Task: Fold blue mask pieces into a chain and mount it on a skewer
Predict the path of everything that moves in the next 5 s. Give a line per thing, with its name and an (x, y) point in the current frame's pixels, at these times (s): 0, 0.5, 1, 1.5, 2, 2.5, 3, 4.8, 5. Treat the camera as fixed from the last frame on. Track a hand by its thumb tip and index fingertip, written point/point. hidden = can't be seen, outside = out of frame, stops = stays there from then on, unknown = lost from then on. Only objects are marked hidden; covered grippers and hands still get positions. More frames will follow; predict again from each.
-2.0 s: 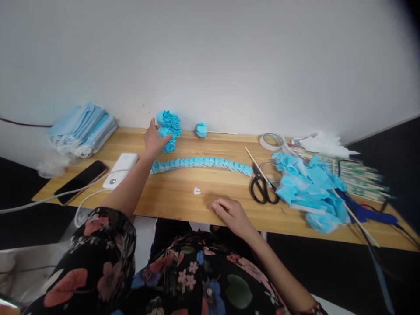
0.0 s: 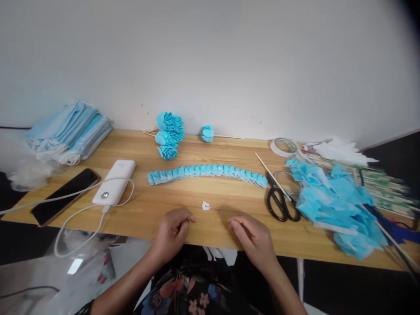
left hand: (184, 219)/(193, 225) (187, 220)/(197, 224) (188, 219)/(198, 220) (188, 217)/(197, 215) (188, 216)/(196, 214) (189, 216)/(196, 215) (189, 216)/(197, 214) (198, 272)/(211, 275) (196, 250)/(205, 251)
right hand: (234, 221)/(231, 229) (233, 219)/(229, 226) (233, 220)/(230, 228) (232, 219)/(227, 224) (232, 220)/(227, 226) (231, 222)/(227, 229) (231, 220)/(225, 223) (292, 205)/(277, 202) (303, 197)/(296, 189)

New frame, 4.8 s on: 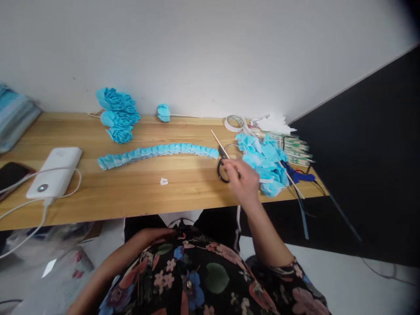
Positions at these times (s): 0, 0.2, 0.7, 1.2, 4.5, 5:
wooden skewer: (220, 146) (220, 146) (224, 149) (223, 149) (220, 145) (231, 141)
left hand: (164, 234)/(175, 233) (154, 216)/(162, 215) (162, 182)/(164, 176) (166, 178)/(163, 182) unknown
right hand: (227, 166)/(220, 166) (240, 161)/(237, 156) (234, 164)/(233, 157) (233, 164)/(230, 159) (231, 156)/(234, 156) (238, 152)/(235, 149)

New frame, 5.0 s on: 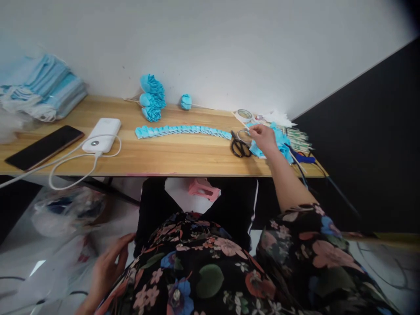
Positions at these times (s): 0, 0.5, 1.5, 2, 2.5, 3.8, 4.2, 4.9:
folded blue mask chain: (185, 129) (185, 129) (185, 130) (178, 131) (171, 129) stops
wooden skewer: (244, 124) (223, 153) (205, 153) (170, 141) (155, 129) (206, 152) stops
left hand: (130, 243)/(140, 235) (214, 159)/(219, 154) (197, 154)/(200, 155) (165, 141)/(165, 144) (150, 130)/(150, 133) (198, 159)/(201, 155) stops
right hand: (250, 132)/(247, 132) (237, 153)/(233, 156) (224, 136)/(218, 127) (211, 136)/(204, 125) (205, 136)/(199, 125) (225, 131)/(220, 133) stops

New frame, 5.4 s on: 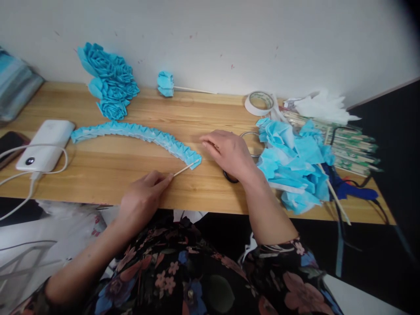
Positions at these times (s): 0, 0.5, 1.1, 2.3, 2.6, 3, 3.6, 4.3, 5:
wooden skewer: (179, 172) (179, 173) (178, 173) (178, 173) (174, 179) (167, 191) (160, 195) (160, 195) (157, 196)
left hand: (161, 185)/(172, 176) (161, 185)/(172, 175) (160, 185)/(172, 175) (164, 183)/(172, 175) (161, 187)/(167, 184) (148, 199)/(159, 192) (143, 202)/(150, 198) (144, 203)/(151, 199) (141, 205)/(149, 200)
right hand: (205, 143)/(199, 144) (206, 142)/(199, 144) (210, 142)/(203, 142) (200, 174)/(193, 169) (199, 178)/(191, 173) (199, 181)/(191, 180) (190, 194)/(183, 195) (190, 186)/(178, 173) (195, 176)/(187, 172)

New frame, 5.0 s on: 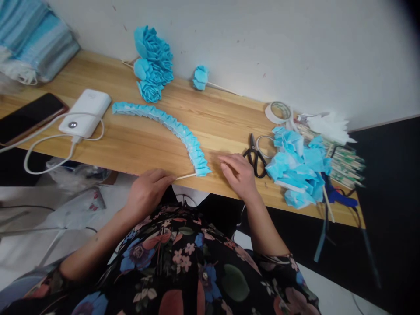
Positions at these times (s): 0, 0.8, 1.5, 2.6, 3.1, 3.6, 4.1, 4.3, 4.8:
folded blue mask chain: (168, 120) (169, 121) (169, 123) (169, 125) (171, 131) (193, 88) (207, 70) (209, 77) (209, 86)
wooden skewer: (182, 177) (182, 177) (180, 173) (180, 175) (179, 175) (182, 163) (176, 144) (177, 144) (176, 140)
left hand: (169, 181)/(174, 179) (168, 181)/(173, 179) (169, 177)/(173, 175) (169, 178)/(173, 177) (168, 178)/(174, 178) (169, 164)/(175, 166) (165, 143)/(168, 148) (167, 142)/(170, 147) (165, 137)/(169, 142)
right hand: (222, 164)/(215, 160) (205, 130)/(200, 128) (197, 106)/(192, 110) unknown

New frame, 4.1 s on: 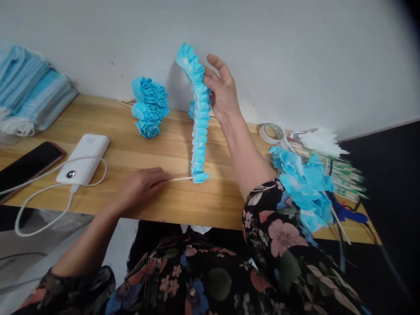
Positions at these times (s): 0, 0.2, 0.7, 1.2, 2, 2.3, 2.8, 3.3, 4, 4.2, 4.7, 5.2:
folded blue mask chain: (201, 107) (204, 112) (206, 119) (207, 122) (213, 118) (213, 119) (213, 120) (213, 117) (214, 103) stops
wooden skewer: (178, 179) (179, 179) (177, 174) (177, 175) (179, 168) (179, 169) (179, 168) (179, 165) (179, 160) stops
left hand: (168, 181)/(170, 184) (169, 180)/(172, 182) (167, 173)/(171, 176) (167, 173)/(170, 176) (172, 165)/(171, 171) (170, 166)/(172, 170) (170, 164)/(173, 169) (171, 163)/(174, 164) (168, 158)/(172, 160) stops
right hand: (193, 75)/(197, 57) (203, 75)/(204, 52) (203, 78)/(200, 65) (201, 82)/(200, 67) (213, 81)/(217, 64) (215, 81)/(219, 68) (214, 82)/(217, 60) (215, 79)/(219, 66) (220, 59)/(222, 45) (221, 58)/(225, 35) (223, 56)/(226, 46) (223, 54)/(225, 45)

